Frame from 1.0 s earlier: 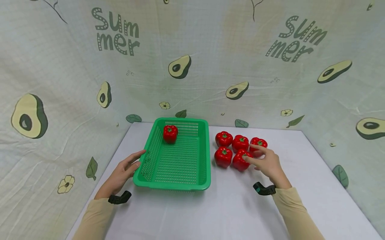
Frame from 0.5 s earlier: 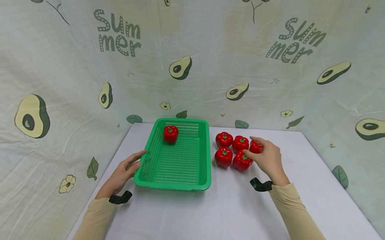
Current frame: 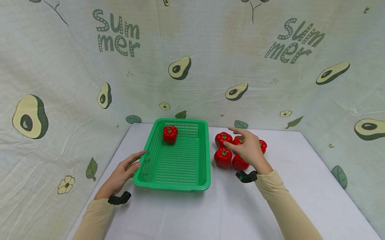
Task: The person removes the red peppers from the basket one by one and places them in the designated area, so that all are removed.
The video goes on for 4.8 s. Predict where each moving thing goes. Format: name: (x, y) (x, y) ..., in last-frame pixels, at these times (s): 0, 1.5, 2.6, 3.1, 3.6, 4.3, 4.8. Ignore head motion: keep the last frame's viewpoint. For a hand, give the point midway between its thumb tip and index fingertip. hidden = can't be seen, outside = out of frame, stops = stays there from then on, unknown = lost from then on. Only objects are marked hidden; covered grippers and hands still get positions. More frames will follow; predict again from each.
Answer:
red bell pepper: (170, 135) (170, 135) (170, 135) (169, 135) (168, 135) (174, 133) (185, 131)
right hand: (229, 136) (178, 128) (169, 130) (169, 131) (167, 132) (174, 129) (186, 127)

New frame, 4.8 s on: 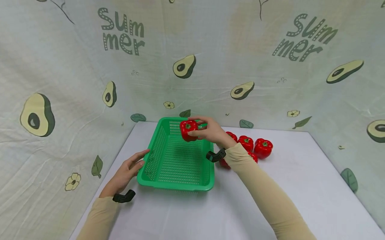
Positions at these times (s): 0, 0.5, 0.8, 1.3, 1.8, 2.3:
red bell pepper: (189, 130) (212, 128) (225, 130) (242, 133) (256, 139) (269, 149)
right hand: (190, 126) (215, 124) (229, 126) (247, 129) (263, 135) (276, 145)

